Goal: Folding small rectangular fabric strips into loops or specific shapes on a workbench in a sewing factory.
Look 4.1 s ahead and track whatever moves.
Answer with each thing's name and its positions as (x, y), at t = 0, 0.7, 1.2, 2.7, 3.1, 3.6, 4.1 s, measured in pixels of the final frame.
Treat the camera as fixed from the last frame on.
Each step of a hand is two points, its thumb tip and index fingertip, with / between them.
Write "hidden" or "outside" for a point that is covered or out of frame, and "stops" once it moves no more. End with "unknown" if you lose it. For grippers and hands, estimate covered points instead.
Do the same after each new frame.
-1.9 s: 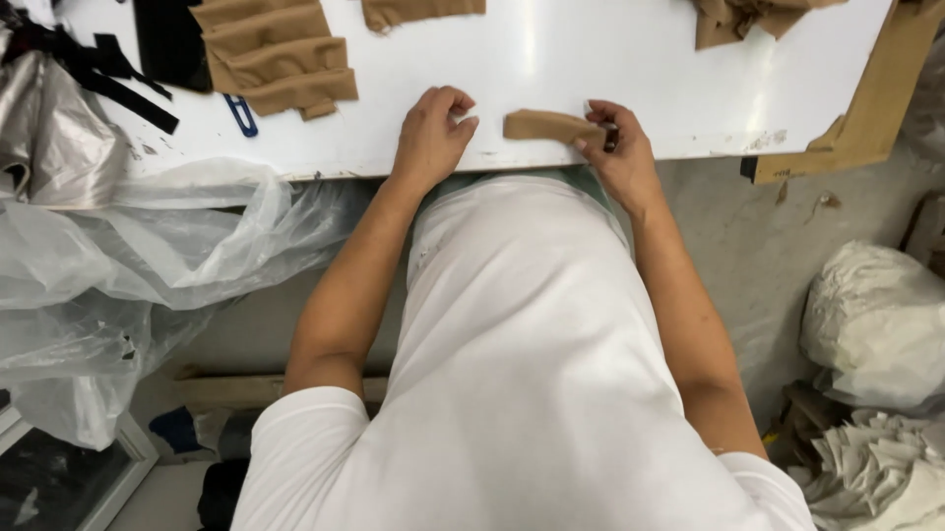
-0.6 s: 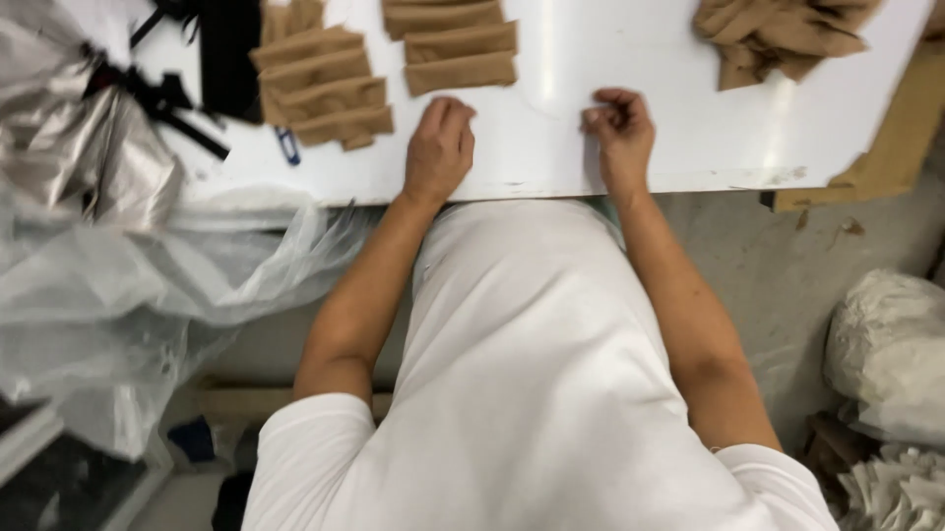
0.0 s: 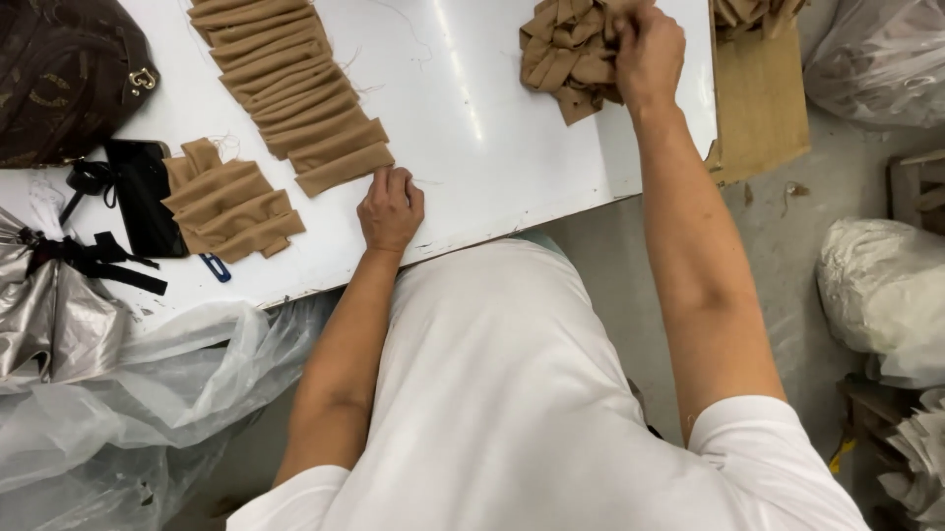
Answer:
tan fabric loop: (616, 18) (527, 141) (541, 175) (557, 213) (531, 223) (417, 236) (349, 185)
left hand: (404, 183)/(407, 180) (433, 180)/(431, 174) (508, 154)/(511, 157) (511, 233)/(510, 201) (495, 258)/(504, 229) (374, 259)/(375, 236) (319, 207)/(310, 174)
right hand: (633, 25)/(626, 34) (602, 166)/(610, 148) (576, 160)/(569, 168) (620, 179)/(617, 198) (581, 179)/(583, 198) (441, 197)/(455, 214) (381, 172)/(388, 152)

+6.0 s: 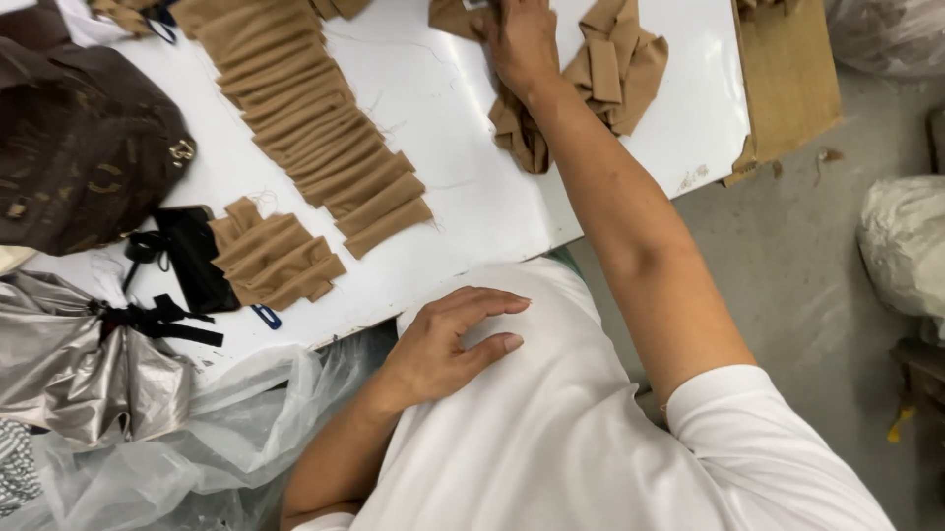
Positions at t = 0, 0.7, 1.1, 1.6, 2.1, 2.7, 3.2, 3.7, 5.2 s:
tan fabric loop: (461, 18) (513, 222) (522, 239) (486, 237) (473, 244) (509, 248) (461, 269) (401, 222) (341, 272)
left hand: (516, 342)/(525, 307) (496, 223)/(488, 205) (481, 272)/(486, 248) (435, 237)/(431, 247) (443, 242)/(441, 255) (440, 264)/(441, 274) (412, 287)/(407, 291) (368, 249)/(355, 241) (292, 294)/(267, 296)
right hand: (490, 15)/outside (524, 193)/(505, 185) (581, 221)/(567, 179) (544, 241)/(541, 226) (504, 247)/(499, 240) (561, 252)/(564, 252) (488, 261)/(497, 262) (428, 221)/(418, 190) (367, 257)/(373, 244)

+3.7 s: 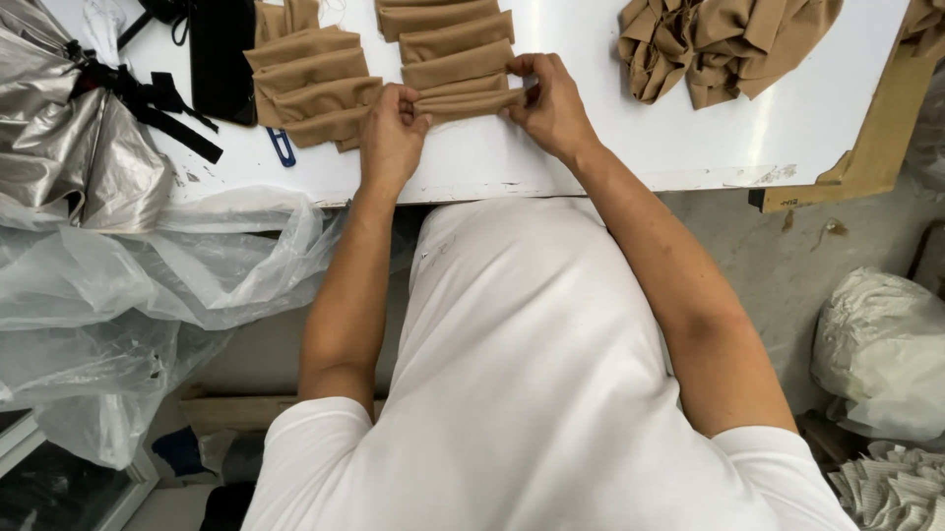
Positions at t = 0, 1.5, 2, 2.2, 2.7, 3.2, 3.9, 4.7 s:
tan fabric loop: (467, 106) (374, 139) (336, 131) (357, 145) (468, 59) (472, 30) (484, 57) (477, 31)
left hand: (427, 118)/(417, 102) (325, 135)/(297, 124) (292, 128)/(269, 125) (313, 136)/(285, 127) (491, 92)/(483, 48) (499, 59)/(481, 1) (528, 20)/(531, 7) outside
right hand: (507, 110)/(511, 70) (424, 125)/(435, 113) (378, 112)/(393, 106) (416, 124)/(418, 119) (514, 49)/(513, 39) (581, 65)/(589, 47) (761, 141)/(762, 133) outside

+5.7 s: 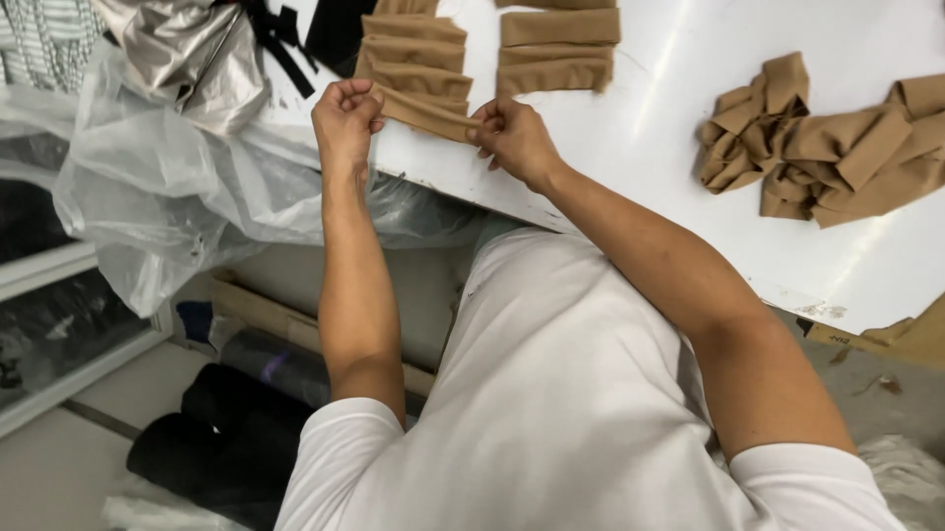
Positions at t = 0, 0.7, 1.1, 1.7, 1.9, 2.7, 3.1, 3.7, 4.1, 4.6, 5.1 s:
tan fabric loop: hidden hidden hidden (756, 143) (762, 149) (760, 222) (792, 223) (796, 289) (814, 287) (807, 317) (772, 325)
left hand: (377, 90)/(369, 82) (351, 110)/(352, 105) (602, 91)/(585, 30) (669, 119)/(671, 86) (751, 143)/(768, 131) (765, 157)/(769, 166) (804, 208)/(813, 156) (760, 273)/(806, 192) (767, 321)/(805, 268) (754, 340)/(765, 325) (767, 274)/(775, 275)
right hand: (471, 126)/(481, 118) (588, 191)/(597, 194) (693, 254)/(696, 253) (811, 248)/(832, 239) (787, 240)/(798, 230) (834, 275)/(820, 225) (733, 282)/(804, 265) (838, 293)/(883, 274) (838, 302)/(877, 291) (875, 327)/(893, 318) (893, 393)/(917, 361)

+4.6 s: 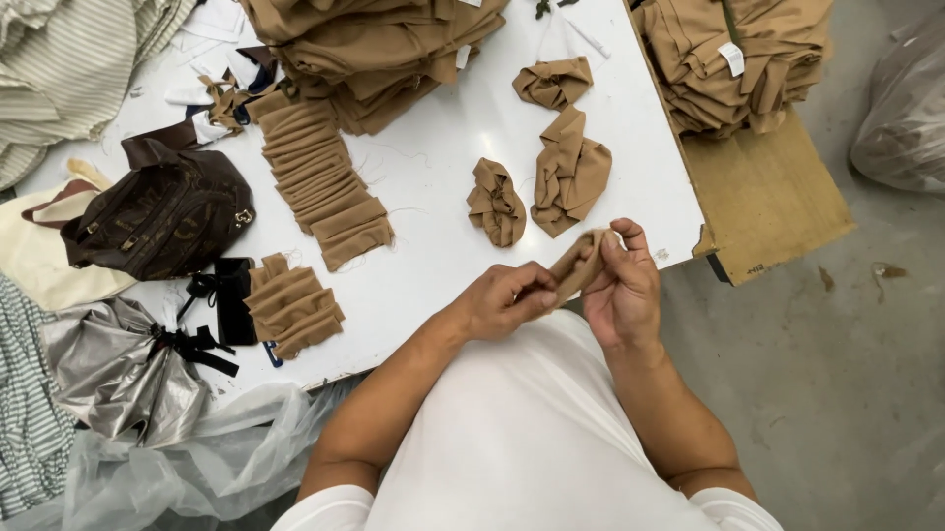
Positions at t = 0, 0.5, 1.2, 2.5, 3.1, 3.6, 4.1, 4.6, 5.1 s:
tan fabric loop: (577, 265) (557, 285) (582, 273) (524, 292) (499, 294) (475, 296) (463, 276) (366, 243) (364, 242)
left hand: (550, 301)/(552, 288) (532, 260)/(545, 258) (553, 275)/(558, 266) (462, 274)/(449, 265) (442, 331)/(442, 325) (427, 317)/(431, 315) (427, 289)/(418, 288) (335, 259)/(330, 252) (289, 226)/(277, 216)
right hand: (608, 241)/(615, 229) (612, 265)/(603, 239) (631, 255)/(629, 227) (592, 305)/(603, 276) (559, 277)/(562, 249) (518, 267)/(517, 277) (496, 254)/(502, 243) (389, 231)/(394, 219) (408, 168)/(415, 148)

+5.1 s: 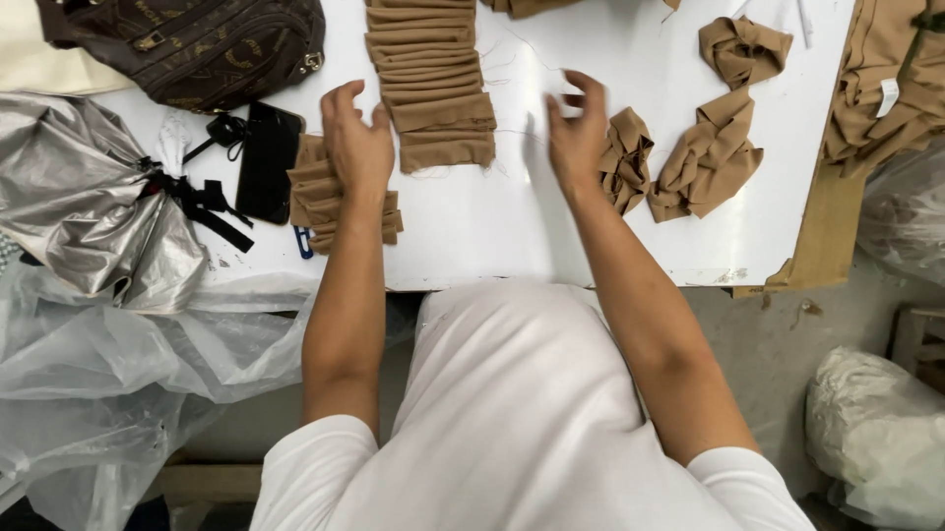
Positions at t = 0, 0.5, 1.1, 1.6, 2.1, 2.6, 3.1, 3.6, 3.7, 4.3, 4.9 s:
tan fabric loop: (626, 158) (630, 186) (594, 247) (612, 272) (616, 261) (609, 267) (555, 265) (536, 224) (537, 217) (479, 230) (382, 244)
left hand: (379, 109)/(367, 89) (541, 202)/(545, 185) (599, 200)/(610, 203) (605, 268)/(605, 268) (578, 233)/(587, 236) (578, 235)/(605, 201) (529, 248)/(531, 233) (520, 243)/(521, 221) (513, 232)/(515, 216) (446, 234)/(431, 226) (346, 245)/(337, 240)
right hand: (552, 97)/(570, 76) (656, 175)/(651, 169) (626, 262)/(612, 223) (660, 263)/(670, 226) (672, 281)/(667, 250) (654, 271)/(643, 248) (585, 280)/(585, 264) (585, 261)/(588, 249) (577, 249)/(584, 246) (512, 226)/(521, 222) (414, 231)/(420, 227)

